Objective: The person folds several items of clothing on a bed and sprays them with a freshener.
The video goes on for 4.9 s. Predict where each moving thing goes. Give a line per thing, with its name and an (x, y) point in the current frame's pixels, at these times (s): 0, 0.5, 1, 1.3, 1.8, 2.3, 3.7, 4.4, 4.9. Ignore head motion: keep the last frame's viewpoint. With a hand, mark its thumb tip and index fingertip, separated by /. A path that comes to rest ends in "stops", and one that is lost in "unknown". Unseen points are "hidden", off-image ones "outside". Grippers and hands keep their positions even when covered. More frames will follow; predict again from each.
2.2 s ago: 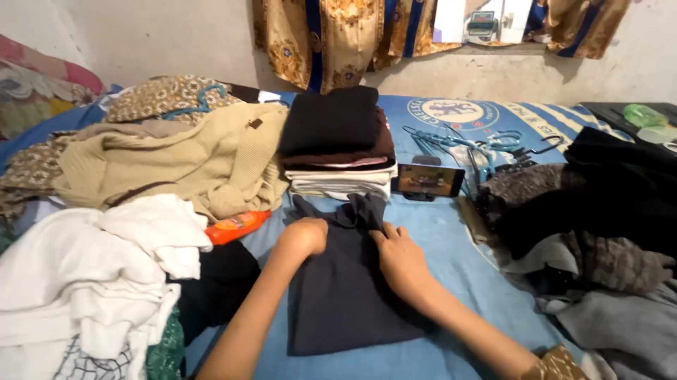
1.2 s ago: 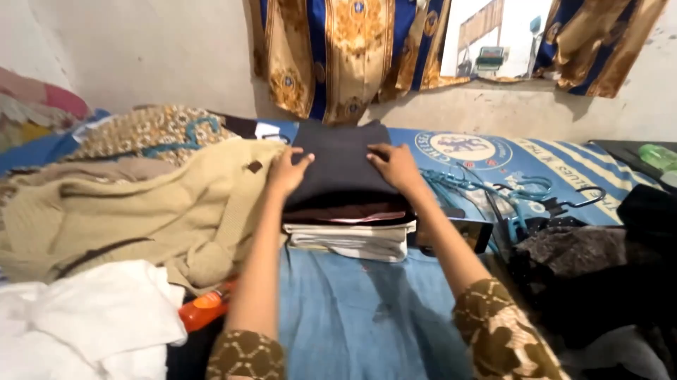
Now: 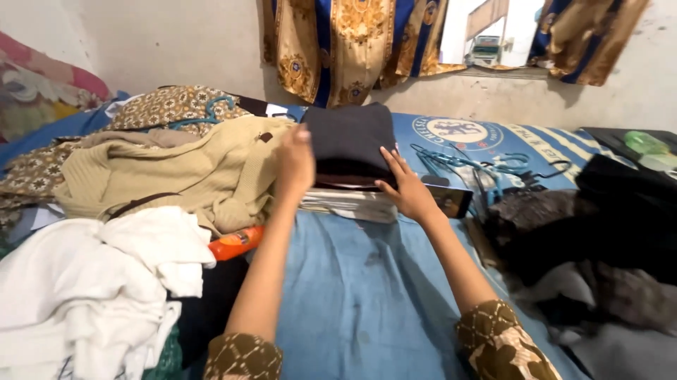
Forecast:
dark grey folded garment: (347, 137) (347, 151) stops
orange spray bottle: (236, 244) (236, 244) (236, 244) (236, 244) (236, 244) (245, 256) (421, 310) (488, 255) (485, 258)
beige ribbed cardigan: (180, 177) (180, 177) (180, 177) (180, 177) (180, 177) (180, 177) (180, 177) (176, 183) (237, 251)
left hand: (304, 130)/(304, 125) (273, 146)/(271, 149) (310, 188)/(318, 196) (197, 185)/(185, 182) (218, 206)/(216, 193) (267, 251)/(264, 230) (397, 231)/(384, 227) (254, 221)/(239, 208) (400, 245)/(399, 242)
right hand: (377, 184)/(383, 148) (441, 222)/(425, 198) (449, 259)/(445, 249) (457, 264)/(452, 253) (455, 262)/(452, 252) (453, 261)/(450, 250) (385, 297)/(381, 267) (477, 256)/(494, 254) (472, 261)/(498, 255)

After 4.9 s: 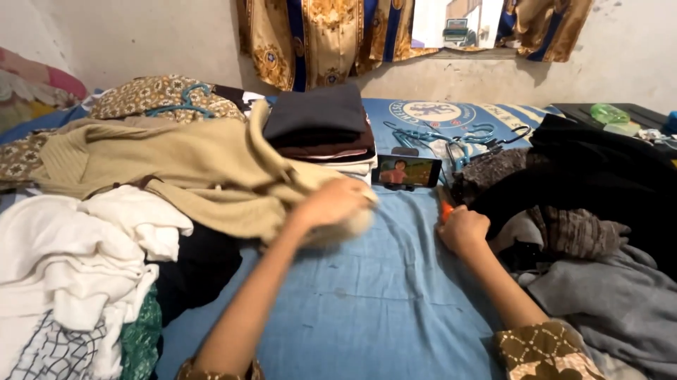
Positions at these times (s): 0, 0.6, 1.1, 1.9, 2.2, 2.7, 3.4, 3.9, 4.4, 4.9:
orange spray bottle: (446, 213) (442, 212) (456, 231) stops
beige ribbed cardigan: (217, 179) (294, 239) (299, 242) (316, 235) (322, 215) (325, 220) (315, 223) (321, 228) (290, 199) (324, 273)
left hand: (368, 202)/(369, 201) (284, 200)/(280, 202) (244, 209)/(223, 236) (256, 174)/(254, 178) (237, 145)/(232, 146) (265, 201)/(243, 172) (236, 207)/(236, 197) (222, 218)/(257, 200) (116, 129)/(114, 109) (227, 154)/(229, 144)
right hand: (440, 222)/(463, 216) (432, 218)/(458, 207) (361, 244)/(371, 234) (380, 222)/(379, 226) (437, 192)/(427, 200) (427, 193)/(421, 199) (391, 255)/(387, 224) (413, 282)/(396, 246) (463, 211)/(460, 216) (405, 199)/(408, 180)

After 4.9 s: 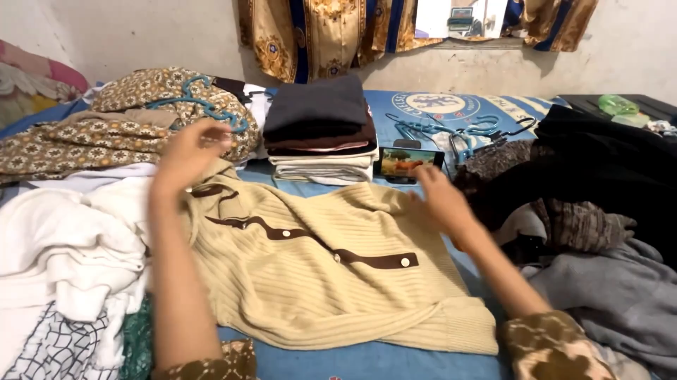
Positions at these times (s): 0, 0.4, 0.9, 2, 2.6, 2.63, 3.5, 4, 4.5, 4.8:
left hand: (232, 145)/(235, 135) (287, 195)/(296, 191) (317, 197)/(315, 184) (273, 168)/(273, 169) (237, 212)/(231, 172) (238, 210)/(230, 173) (255, 179)/(252, 172) (261, 187)/(258, 187) (154, 153)/(130, 156) (206, 151)/(230, 157)
right hand: (410, 191)/(413, 173) (405, 213)/(395, 200) (409, 205)/(407, 195) (416, 218)/(405, 200) (415, 215)/(402, 200) (417, 218)/(402, 201) (400, 200)/(403, 190) stops

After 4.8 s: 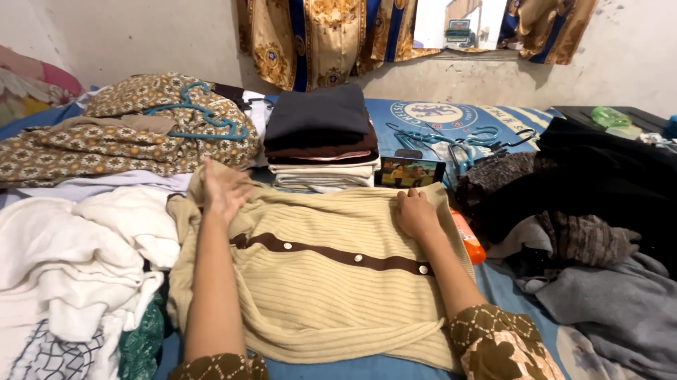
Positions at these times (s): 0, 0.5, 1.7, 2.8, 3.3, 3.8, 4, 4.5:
orange spray bottle: (468, 236) (468, 236) (468, 236) (460, 238) (464, 208) (440, 202) (447, 201) (452, 195)
left hand: (203, 158)/(228, 164) (225, 189)/(218, 178) (271, 192)/(251, 163) (433, 285)/(436, 250) (430, 293)/(434, 251) (427, 295)/(430, 252) (428, 295)/(431, 252) (444, 308)/(463, 288)
right hand: (397, 207)/(400, 199) (396, 199)/(400, 178) (394, 201)/(407, 188) (438, 214)/(458, 217) (451, 195)/(475, 191) (436, 194)/(452, 184) (438, 194)/(458, 183) (445, 189)/(462, 179)

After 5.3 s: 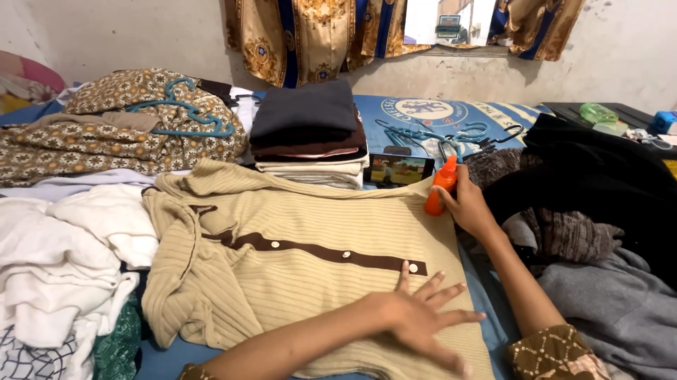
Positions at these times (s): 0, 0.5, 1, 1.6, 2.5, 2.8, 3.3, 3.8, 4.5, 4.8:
orange spray bottle: (442, 187) (381, 212) (379, 211) (278, 160) (305, 158) (311, 160) (317, 134) (319, 165) (360, 187) (368, 204)
left hand: (458, 376)/(482, 315) (393, 233)/(386, 194) (391, 209)/(389, 196) (309, 157)/(276, 168) (333, 157)/(313, 176) (339, 159)/(313, 181) (338, 148)/(319, 125) (316, 170)/(349, 133) (345, 194)/(389, 164) (351, 210)/(398, 187)
right hand: (436, 187)/(452, 171) (378, 206)/(381, 188) (406, 180)/(396, 170) (429, 213)/(433, 210) stops

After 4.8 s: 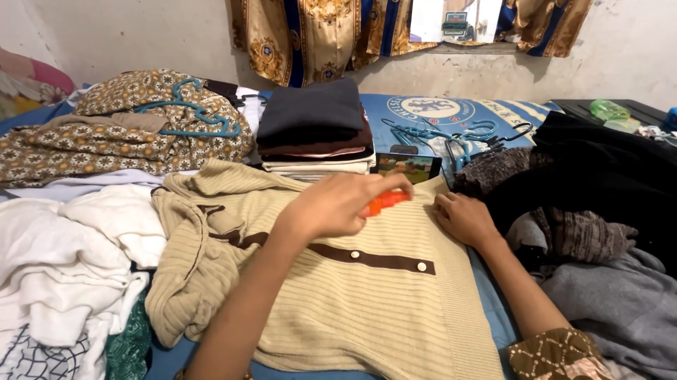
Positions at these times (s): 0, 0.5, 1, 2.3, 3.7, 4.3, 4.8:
orange spray bottle: (376, 205) (358, 173) (188, 135) (129, 142) (335, 187) (188, 140) (151, 175)
left hand: (359, 211)/(406, 188) (341, 192)/(386, 160) (193, 158)/(200, 115) (107, 106)/(130, 141) (398, 191)/(385, 199) (204, 127)/(188, 109) (237, 144)/(201, 113)
right hand: (435, 213)/(440, 209) (436, 214)/(440, 208) (436, 213)/(440, 208) (436, 211)/(440, 206) (432, 211)/(438, 206) (421, 203)/(428, 190) (360, 249)/(360, 215)

